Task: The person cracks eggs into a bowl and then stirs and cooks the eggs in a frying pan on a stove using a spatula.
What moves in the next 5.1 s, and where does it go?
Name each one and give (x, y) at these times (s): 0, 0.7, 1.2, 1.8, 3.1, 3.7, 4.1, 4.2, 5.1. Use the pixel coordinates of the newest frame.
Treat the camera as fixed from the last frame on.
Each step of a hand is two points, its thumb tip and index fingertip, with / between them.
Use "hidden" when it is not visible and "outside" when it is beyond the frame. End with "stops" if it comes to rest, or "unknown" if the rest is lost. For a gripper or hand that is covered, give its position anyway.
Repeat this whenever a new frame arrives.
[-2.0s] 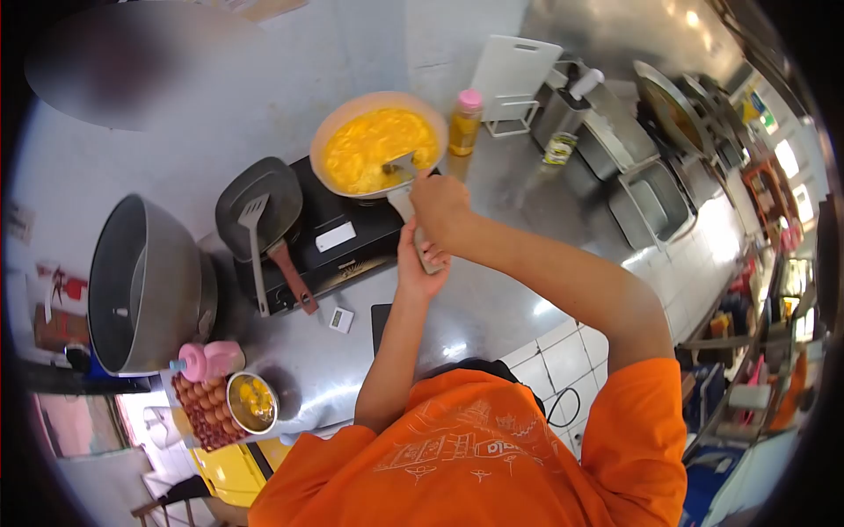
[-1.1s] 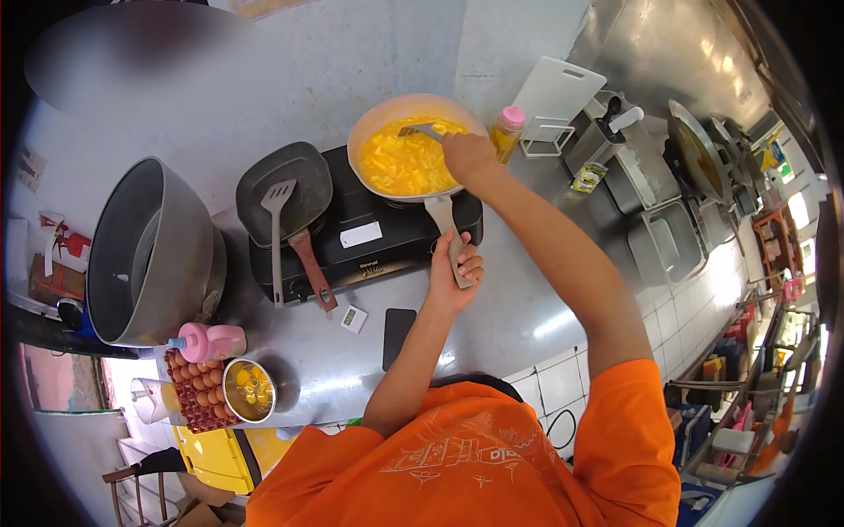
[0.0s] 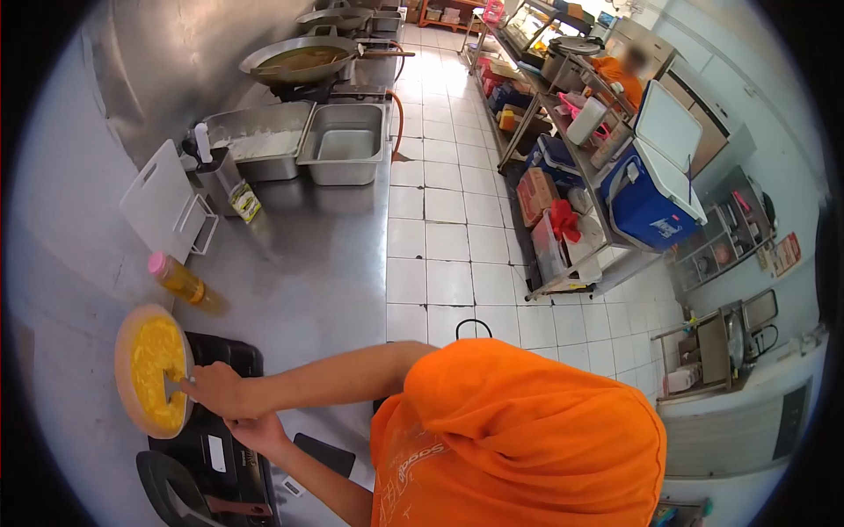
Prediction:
gray slotted spatula: (182, 386) (193, 396) (202, 396) (202, 396) (202, 396) (202, 396) (172, 373) (154, 368) (138, 347)
beige frying pan with eggs: (156, 372) (154, 370) (155, 371) (155, 371) (155, 371) (155, 371) (153, 376) (154, 378) (153, 390)
left hand: (222, 408)/(223, 386) (223, 409)/(224, 389) (333, 358)/(338, 367) (463, 319)/(459, 309) (323, 276)/(336, 250) (271, 413)/(274, 406) (211, 407)/(221, 389) (208, 403)/(220, 391) (208, 415)/(220, 400)
right hand: (206, 399)/(191, 385) (219, 399)/(208, 380) (464, 301)/(461, 314) (470, 264)/(444, 274) (341, 271)/(333, 246) (205, 376)/(204, 367) (187, 376)/(180, 359) (166, 362)/(162, 348) (135, 330)/(136, 324)

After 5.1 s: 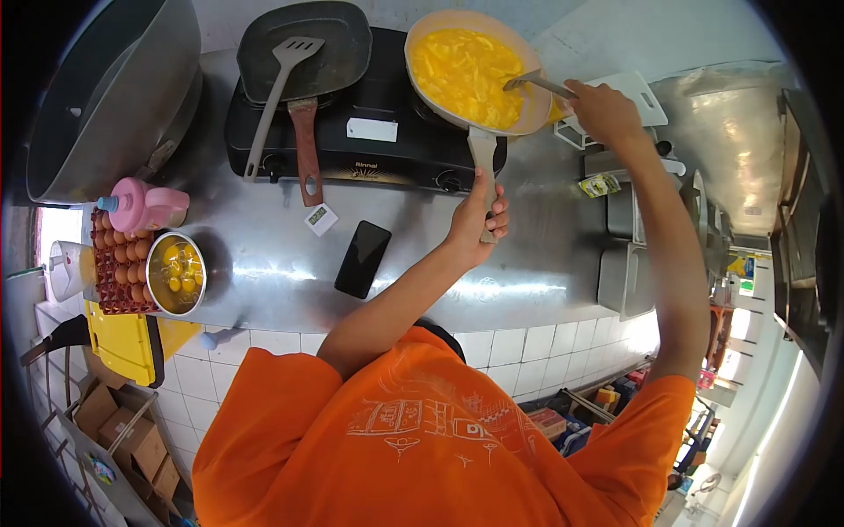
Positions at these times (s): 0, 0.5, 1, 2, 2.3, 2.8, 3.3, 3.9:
gray slotted spatula: (549, 86) (550, 120) (535, 79) (562, 92) (568, 96) (542, 126) (472, 86) (527, 80)
left hand: (479, 168)/(497, 193) (483, 170)/(500, 191) (479, 170)/(497, 191) (517, 257)/(518, 191) (521, 256)/(528, 194) (491, 184)/(491, 190) (495, 176)/(503, 206) (493, 175)/(504, 199)
right hand: (584, 103)/(582, 101) (574, 142)/(563, 133) (552, 106)/(543, 87) (587, 123)/(585, 103) (596, 137)/(600, 114) (591, 150)/(585, 141) (491, 119)/(498, 121) (557, 108)/(559, 100)

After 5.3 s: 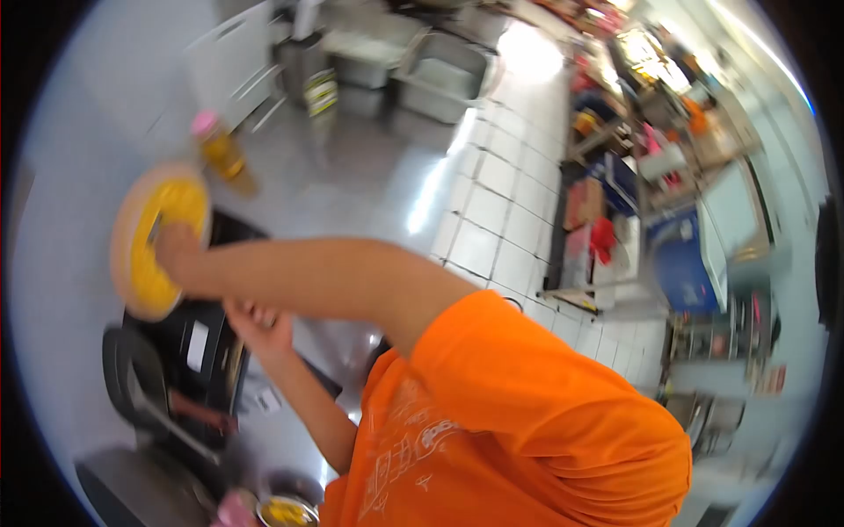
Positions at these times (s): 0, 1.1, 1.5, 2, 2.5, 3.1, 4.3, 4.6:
gray slotted spatula: (158, 229) (163, 224) (165, 221) (147, 226) (151, 242) (157, 263) (171, 261) (175, 260)
left hand: (230, 287)/(236, 301) (235, 279)/(240, 285) (233, 284)/(242, 298) (238, 281)/(251, 305) (230, 285)/(242, 277) (225, 299)/(238, 276) (229, 279)/(240, 279) (227, 284)/(238, 284)
right hand: (171, 252)/(173, 250) (170, 267)/(162, 259) (152, 260)/(146, 251) (142, 260)/(141, 258) (149, 242)/(139, 234) (163, 310)/(155, 298) (204, 237)/(195, 230) (200, 253)/(192, 251)

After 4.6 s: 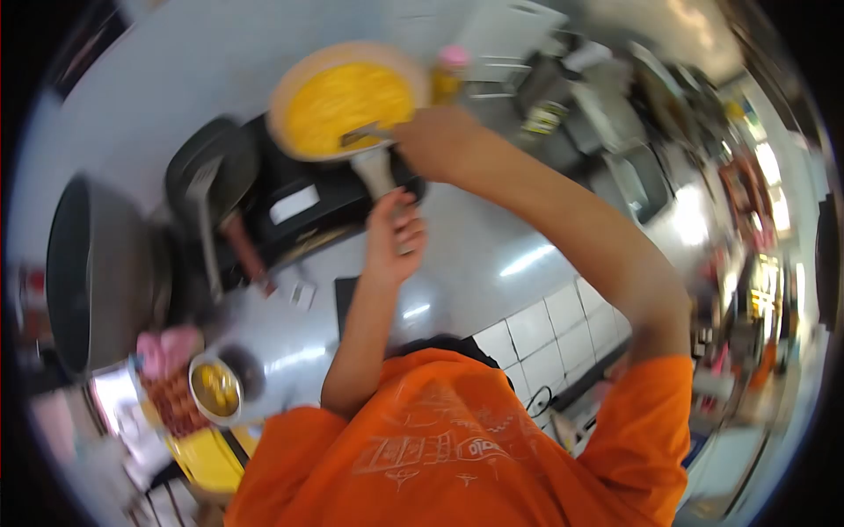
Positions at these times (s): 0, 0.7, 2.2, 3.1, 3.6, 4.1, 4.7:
gray slotted spatula: (380, 133) (341, 87) (336, 64) (340, 41) (356, 32) (375, 44) (396, 44)
beige frying pan with eggs: (350, 103) (321, 110) (315, 112) (323, 108) (323, 107) (324, 107) (332, 103)
right hand: (409, 151)/(398, 141) (361, 104)/(366, 99) (370, 59)/(366, 51) (381, 29)/(369, 22) (398, 20)/(388, 18) (413, 31)/(408, 27) (430, 42)/(429, 39)

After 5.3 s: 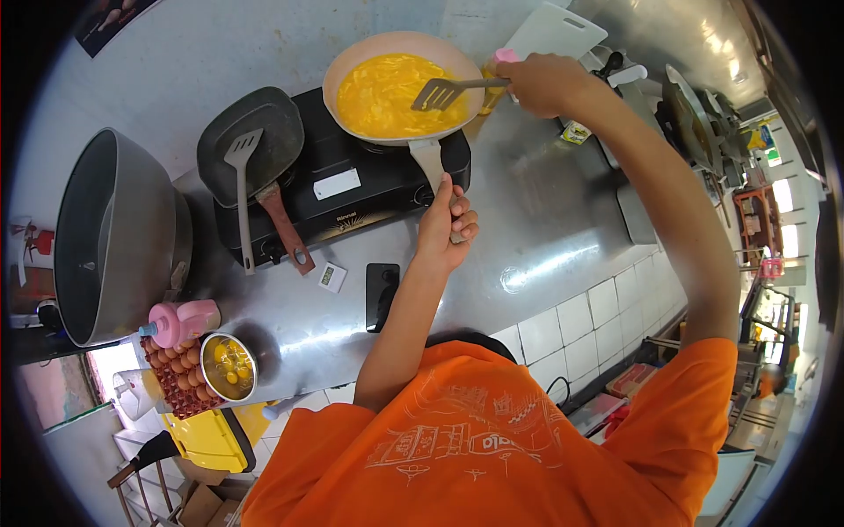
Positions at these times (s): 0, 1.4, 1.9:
gray slotted spatula: (472, 84) (421, 93) (429, 124)
right hand: (525, 91)/(504, 78) (447, 115)/(445, 110) (486, 141)/(470, 133)

